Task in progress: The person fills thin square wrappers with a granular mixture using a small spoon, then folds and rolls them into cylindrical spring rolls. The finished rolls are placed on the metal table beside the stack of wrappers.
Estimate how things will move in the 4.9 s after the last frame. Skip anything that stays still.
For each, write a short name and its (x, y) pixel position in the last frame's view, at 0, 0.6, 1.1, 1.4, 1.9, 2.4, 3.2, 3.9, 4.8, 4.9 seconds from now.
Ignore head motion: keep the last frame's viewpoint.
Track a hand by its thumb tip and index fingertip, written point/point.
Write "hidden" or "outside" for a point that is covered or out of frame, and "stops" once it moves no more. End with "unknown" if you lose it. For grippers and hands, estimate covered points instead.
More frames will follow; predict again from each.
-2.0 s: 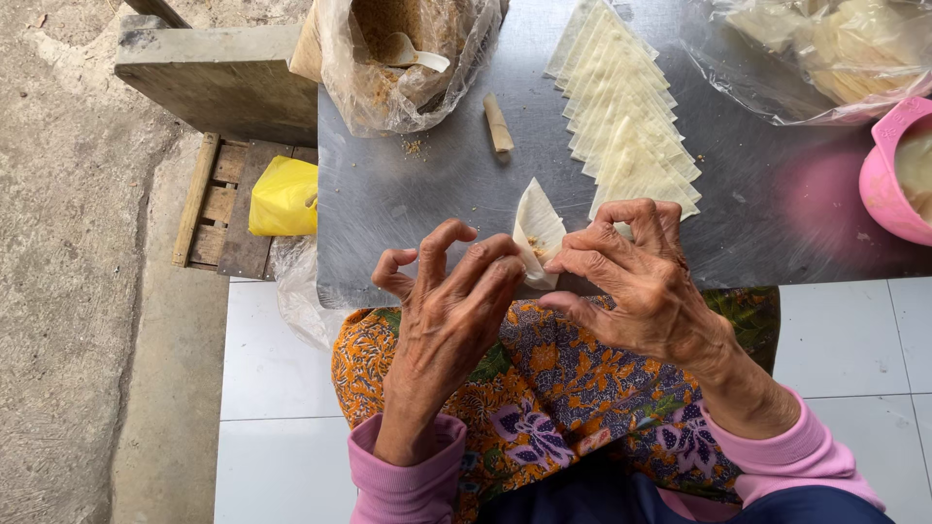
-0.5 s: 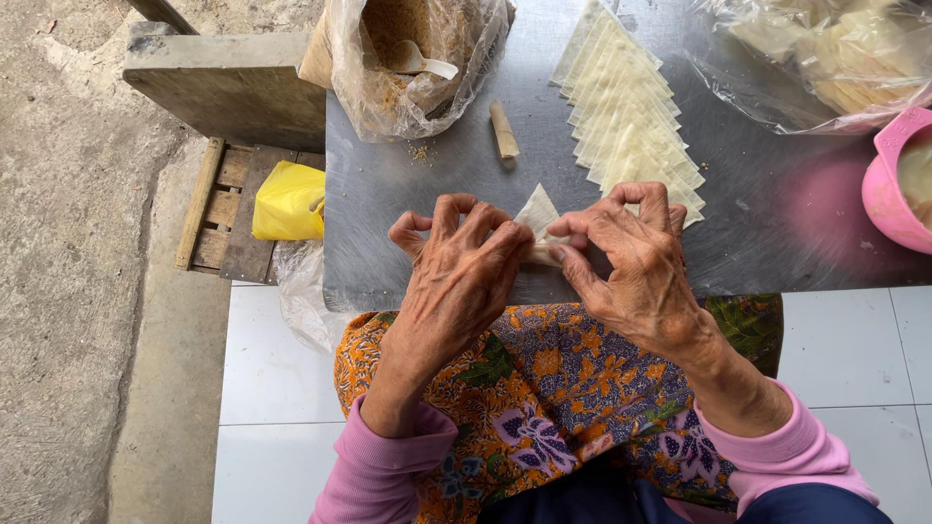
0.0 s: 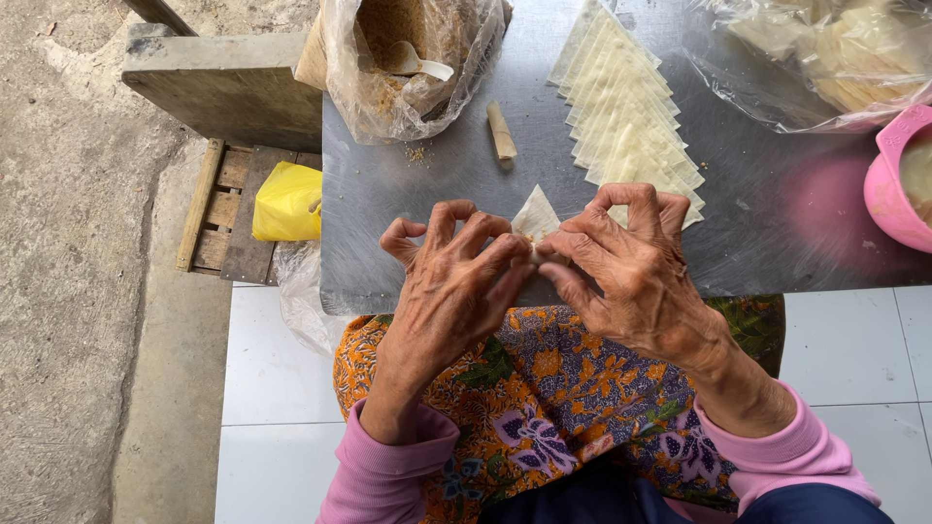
left hand: (527, 269)/(525, 251) (520, 260)/(528, 237) (529, 263)/(527, 244) (521, 266)/(524, 244) (512, 264)/(523, 240) (512, 254)/(525, 233) (519, 260)/(520, 240) (520, 257)/(518, 242) (501, 253)/(518, 228) (495, 257)/(523, 219)
right hand: (543, 273)/(548, 245) (545, 256)/(547, 241) (545, 250)/(548, 235) (539, 262)/(545, 242) (544, 260)/(549, 228) (546, 239)/(553, 228) (541, 247)/(545, 233) (538, 251)/(543, 230) (538, 237)/(549, 228) (540, 237)/(546, 225)

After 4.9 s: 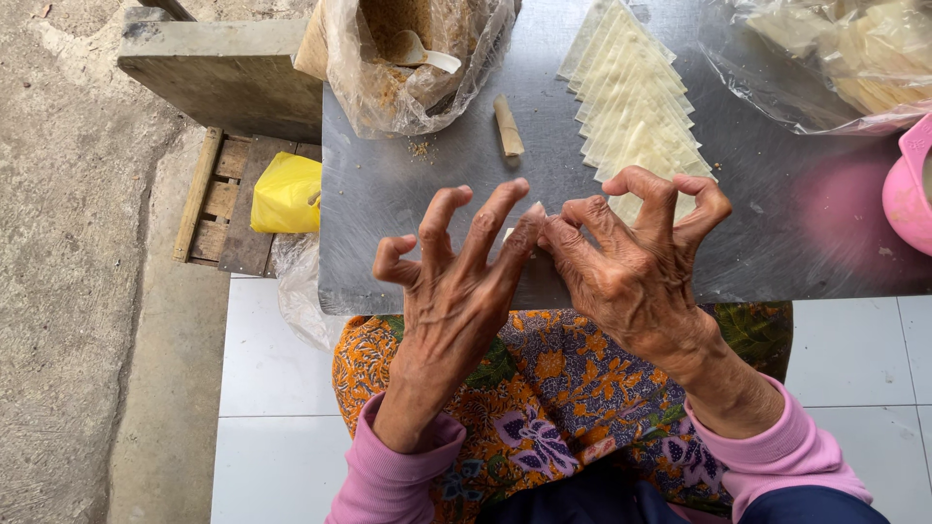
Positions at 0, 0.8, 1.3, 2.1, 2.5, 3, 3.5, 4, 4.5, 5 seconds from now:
thin wrapper made into a spring roll: (533, 227) (532, 212) (525, 165) (544, 147) (493, 109) (491, 137) stops
thin wrapper made into a spring roll: hidden hidden hidden hidden hidden (654, 199) (660, 184) (690, 71) (607, 130) (532, 183)
left hand: (499, 253)/(529, 215) (514, 259)/(520, 180) (416, 197)/(346, 153) (423, 204)/(351, 157) (425, 202)/(352, 149) (498, 225)/(472, 185) (611, 251)/(611, 203) (619, 247)/(626, 206) (613, 252)/(628, 200) (572, 300)/(582, 262)
right hand: (545, 233)/(552, 221) (558, 230)/(550, 206) (520, 205)/(537, 138) (536, 166)/(551, 140) (468, 129)/(484, 91) (692, 215)/(696, 203) (680, 204)/(698, 200) (738, 27)/(747, 33) (613, 51)/(631, 40) (550, 215)/(557, 196)

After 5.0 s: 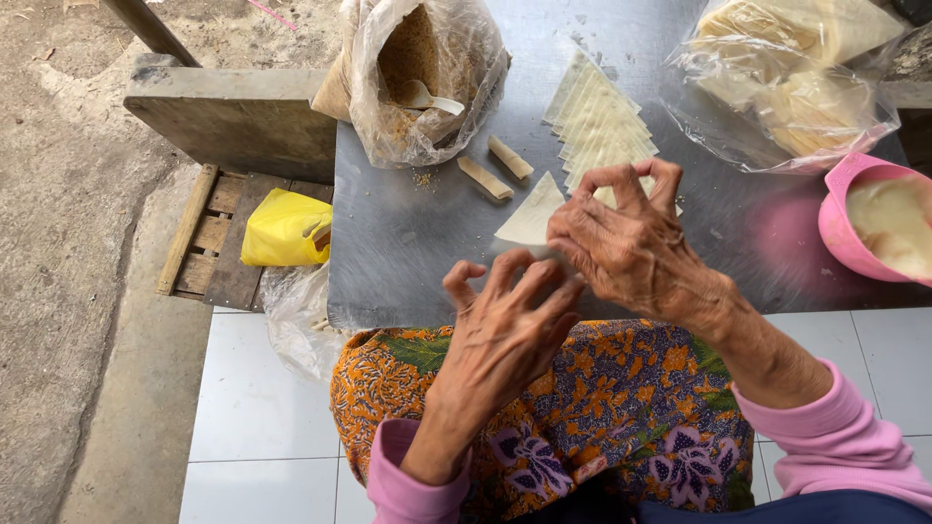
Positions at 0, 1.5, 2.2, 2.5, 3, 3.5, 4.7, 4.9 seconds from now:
thin wrapper made into a spring roll: (533, 215) (535, 275) stops
small white plastic spoon: (433, 100) (439, 84) (467, 63) (541, 138) (583, 256) (575, 269) (541, 151) (420, 88)
left hand: (571, 322)/(581, 287) (476, 269)/(432, 215) (482, 267)/(436, 216) (505, 328)/(470, 264) (501, 317)/(486, 287) (499, 311)/(490, 287) (493, 318)/(487, 305) (490, 313)/(472, 290)
right hand: (551, 244)/(556, 227) (458, 82)/(452, 66) (513, 37)/(499, 47) (611, 117)/(593, 127) (643, 247)/(631, 245) (635, 278)/(634, 270) (619, 186)/(610, 176) (482, 112)/(454, 87)

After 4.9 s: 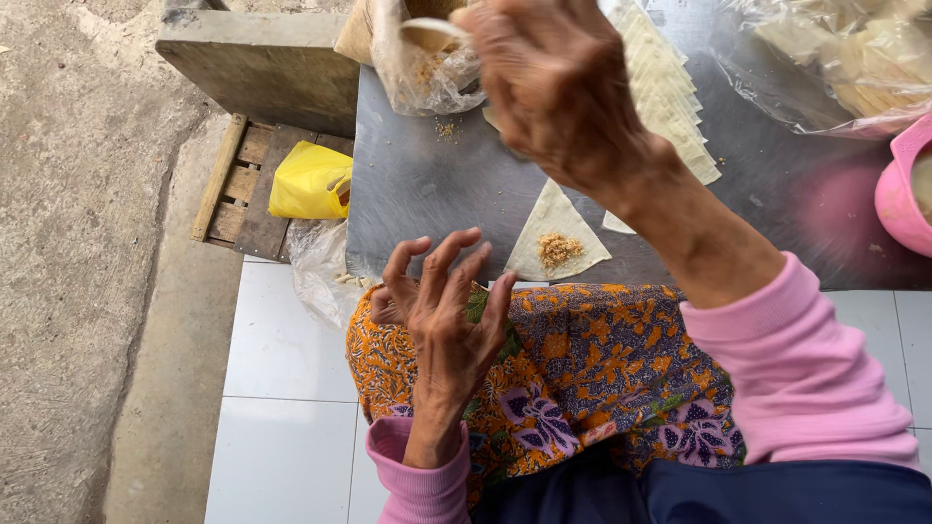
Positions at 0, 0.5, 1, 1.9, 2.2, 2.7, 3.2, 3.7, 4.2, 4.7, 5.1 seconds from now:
thin wrapper made into a spring roll: (555, 239) (560, 235) (564, 237) (573, 242) (571, 243) (573, 242) (571, 240) (575, 239) stops
small white plastic spoon: (440, 29) (465, 42) stops
left hand: (506, 277)/(488, 252) (510, 281)/(508, 263) (522, 278)/(504, 253) (533, 275)/(529, 269) (540, 281)/(533, 273) (551, 273)/(547, 269) (560, 297)/(560, 265) (556, 288)/(561, 270) (553, 271)/(560, 255) (561, 261)/(568, 246) (561, 252)/(572, 229)
right hand: (504, 50)/(473, 18) (617, 262)/(619, 242) (622, 255)/(617, 243) (610, 255)/(623, 237) (606, 261)/(618, 238) (596, 271)/(608, 241) (606, 283)/(587, 244) (592, 281)/(611, 244) (581, 284)/(598, 255) (588, 250)/(592, 237) (586, 253)/(591, 229)

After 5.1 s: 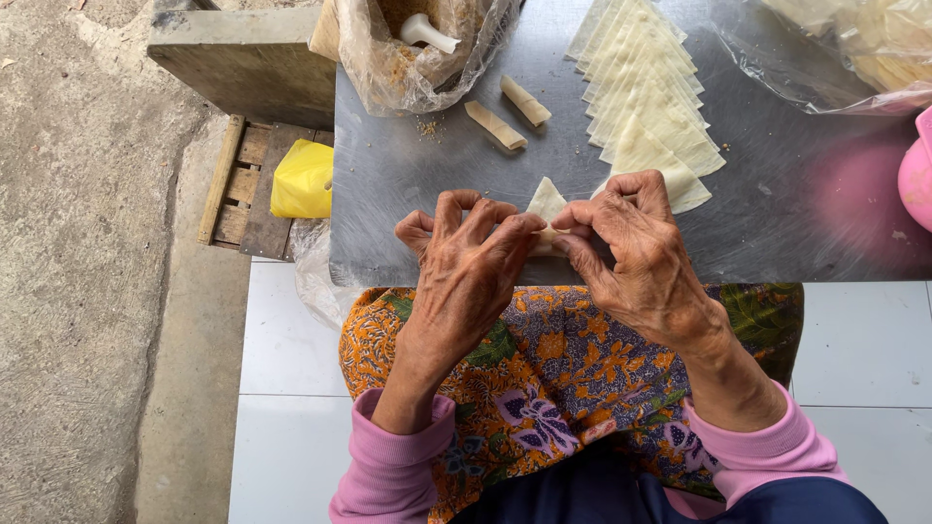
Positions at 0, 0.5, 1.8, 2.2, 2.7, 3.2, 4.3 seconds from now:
thin wrapper made into a spring roll: (546, 226) (545, 218) (544, 209) (540, 204) (537, 207) (526, 173) (486, 79)
left hand: (528, 246)/(537, 222) (542, 256)/(544, 233) (533, 241)/(536, 225) (526, 239)/(535, 219) (520, 241)/(511, 186) (431, 177)/(358, 128) (557, 228)/(540, 181)
right hand: (556, 245)/(559, 220) (554, 243)/(553, 226) (548, 236)/(557, 215) (550, 225)/(560, 210) (556, 229)/(549, 208) (519, 207)/(533, 142) (662, 210)/(676, 152)

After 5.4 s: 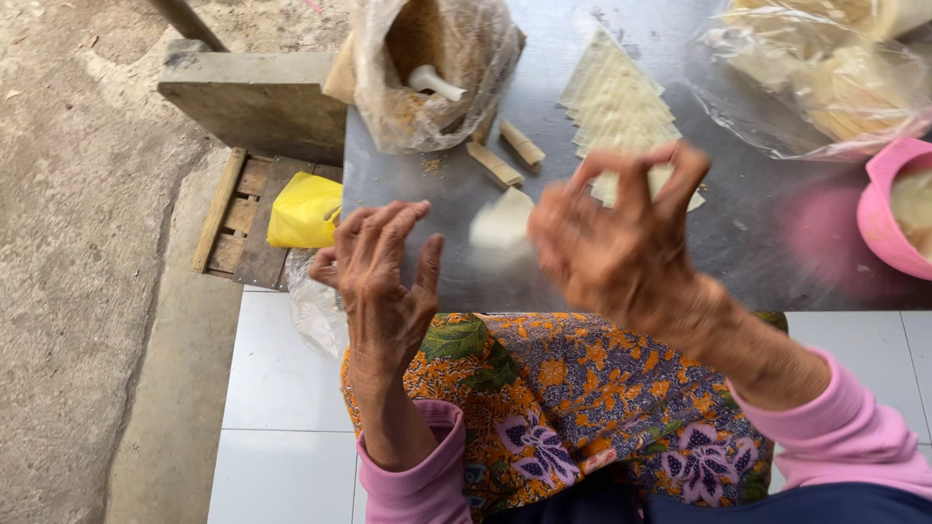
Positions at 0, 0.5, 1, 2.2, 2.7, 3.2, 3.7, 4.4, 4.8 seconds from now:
thin triangular wrapper: (504, 223) (499, 259) stops
small white plastic spoon: (435, 83) (435, 83) (402, 78) (440, 45) (475, 55) (568, 219) (556, 245) (552, 249) (563, 249)
left hand: (446, 235)/(424, 197) (461, 285)/(438, 252) (465, 287)/(439, 249) (471, 287)/(443, 248) (469, 283)/(447, 266) (473, 295)/(445, 266) (473, 298)/(447, 265) (474, 298)/(449, 264) (474, 299)/(450, 254)
right hand: (533, 229)/(543, 217) (502, 236)/(507, 208) (424, 97)/(419, 79) (495, 14)/(474, 23) (538, 37)/(524, 37) (635, 200)/(616, 202) (615, 231)/(600, 228) (612, 254)/(609, 243) (625, 254)/(623, 251)

